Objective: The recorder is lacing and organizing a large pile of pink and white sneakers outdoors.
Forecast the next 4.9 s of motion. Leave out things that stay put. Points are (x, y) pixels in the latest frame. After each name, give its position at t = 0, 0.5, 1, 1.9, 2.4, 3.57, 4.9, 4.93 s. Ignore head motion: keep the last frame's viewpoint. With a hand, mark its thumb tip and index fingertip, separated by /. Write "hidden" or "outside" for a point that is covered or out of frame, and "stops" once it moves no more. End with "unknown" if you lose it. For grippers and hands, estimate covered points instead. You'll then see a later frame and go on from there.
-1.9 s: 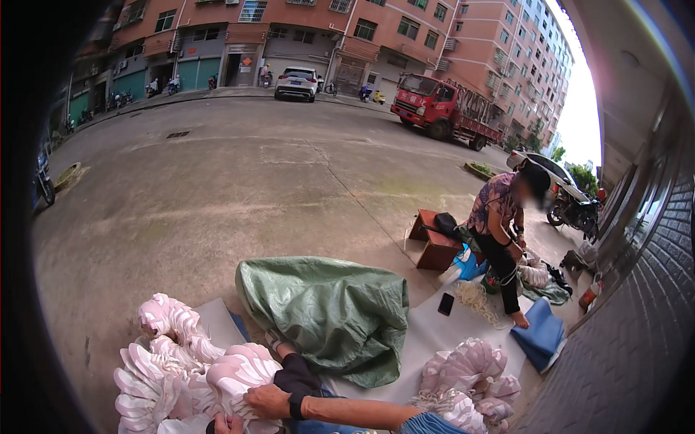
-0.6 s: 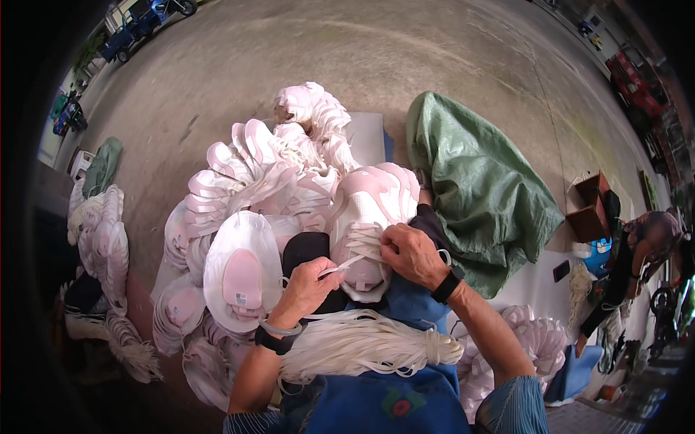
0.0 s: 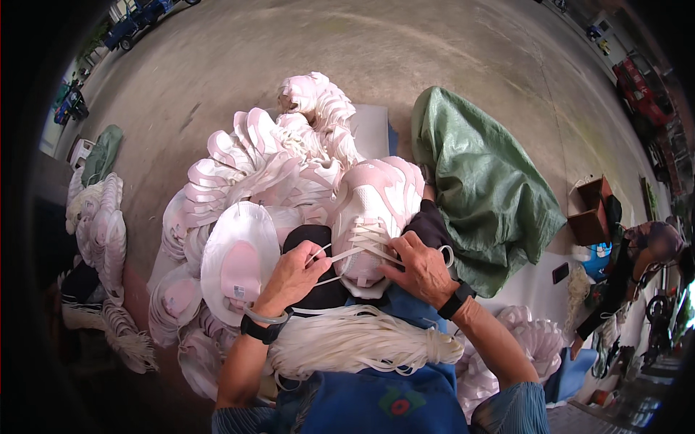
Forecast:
pink and white sneaker upper: (366, 235) (367, 239) (366, 238) (366, 239) (364, 240) (361, 225) (386, 248) (386, 248)
left hand: (328, 261)/(321, 269) (315, 258)/(310, 270) (319, 256)/(312, 261) (337, 260)/(334, 263) (341, 269)/(338, 265) (301, 273)/(296, 287) (262, 221)/(266, 214) (262, 223)/(266, 215)
right hand: (388, 262)/(393, 250) (412, 260)/(404, 253) (416, 257)/(412, 244) (401, 258)/(400, 252) (385, 277)/(385, 275) (348, 253)/(348, 245) (512, 240)/(506, 224) (475, 250)/(465, 237)

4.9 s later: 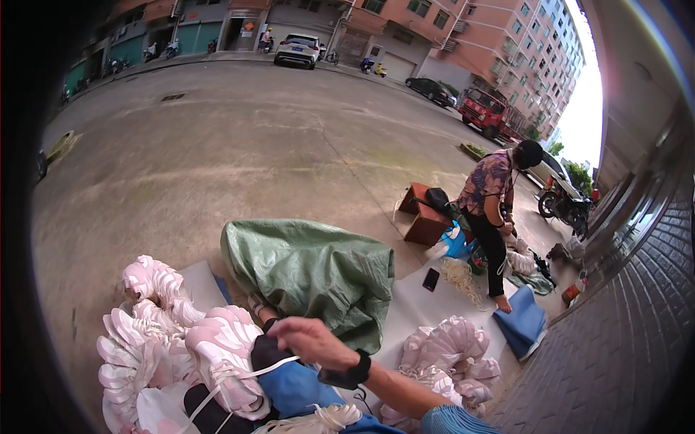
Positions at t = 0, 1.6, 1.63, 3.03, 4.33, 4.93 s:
pink and white sneaker upper: (227, 373) (228, 372) (228, 371) (226, 374) (221, 356) (220, 350)
white shoelace: (229, 376) (231, 375) (232, 374) (230, 375) (217, 364) hidden
left hand: (162, 394)/(161, 388) (233, 395)/(232, 392) (233, 394)/(231, 392) (241, 400)/(249, 405) (236, 393)/(242, 403) (240, 397)/(245, 398)
right hand: (289, 339)/(277, 335) (254, 393)/(263, 404) (254, 393)/(263, 404) (270, 383)/(265, 379) (231, 376)/(230, 373) (233, 392)/(233, 385)

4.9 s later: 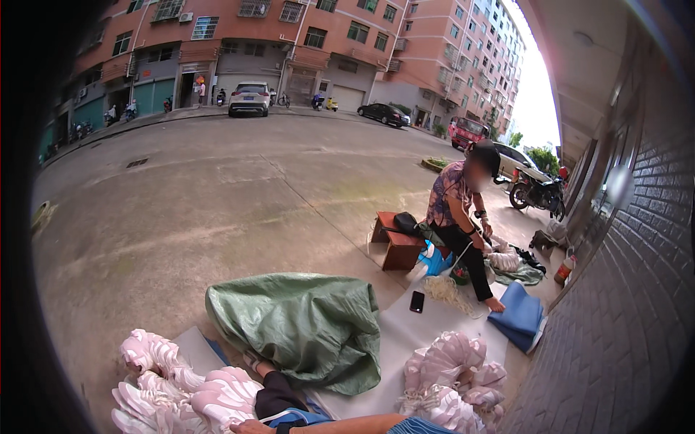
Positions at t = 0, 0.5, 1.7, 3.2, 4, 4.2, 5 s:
pink and white sneaker upper: (225, 412) (224, 412) (229, 419) (229, 419) (229, 419) (229, 419) (240, 430)
right hand: outside outside outside (168, 430)/outside outside outside outside

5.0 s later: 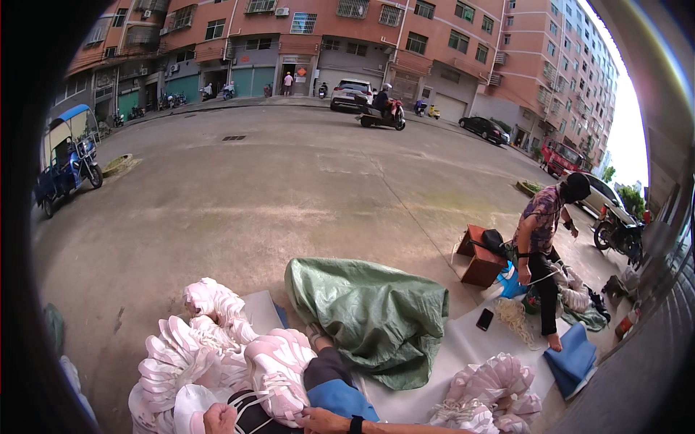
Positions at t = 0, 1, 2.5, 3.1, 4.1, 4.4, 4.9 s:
pink and white sneaker upper: (278, 385) (270, 382) (300, 365) (300, 365) (280, 361) stops
left hand: (232, 409)/(237, 413) (271, 399)/(268, 399) (264, 402)/(260, 395) (271, 409)/(280, 412) (271, 396)/(277, 397) (268, 392)/(279, 400) (278, 398)/(283, 395)
right hand: (292, 419)/(300, 423) (291, 400)/(290, 410) (279, 407)/(283, 418) (281, 400)/(281, 411) (275, 392)/(278, 388) (278, 389)/(279, 385) (278, 374)/(276, 382)

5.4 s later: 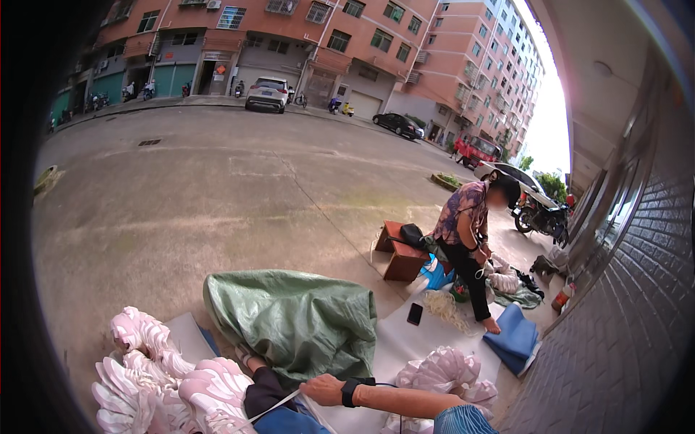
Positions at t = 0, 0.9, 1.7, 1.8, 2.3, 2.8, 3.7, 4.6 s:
white shoelace: (241, 421) (224, 419) stops
right hand: (309, 393)/(311, 390) (256, 424)/(255, 422) (256, 428)/(258, 426) stops

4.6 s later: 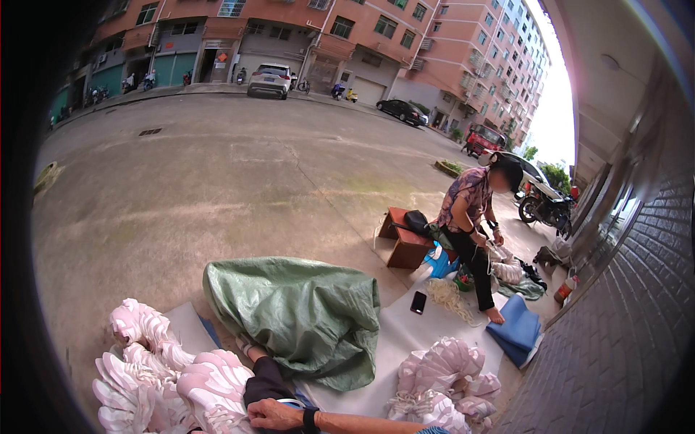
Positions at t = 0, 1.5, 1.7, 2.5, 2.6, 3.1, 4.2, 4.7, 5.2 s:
pink and white sneaker upper: (216, 406) (224, 418) stops
left hand: outside outside outside outside/(210, 433) outside/(211, 432) (219, 432)/(213, 431) outside/(217, 430) outside/(225, 428) outside/(215, 432)
right hand: (254, 422)/(257, 420) (261, 412)/(264, 410) (262, 419)/(261, 419) (252, 414)/(252, 413) (249, 415)/(251, 414) (248, 416)/(252, 413) (257, 424)/(248, 416) (250, 425)/(248, 421) outside/(236, 431)

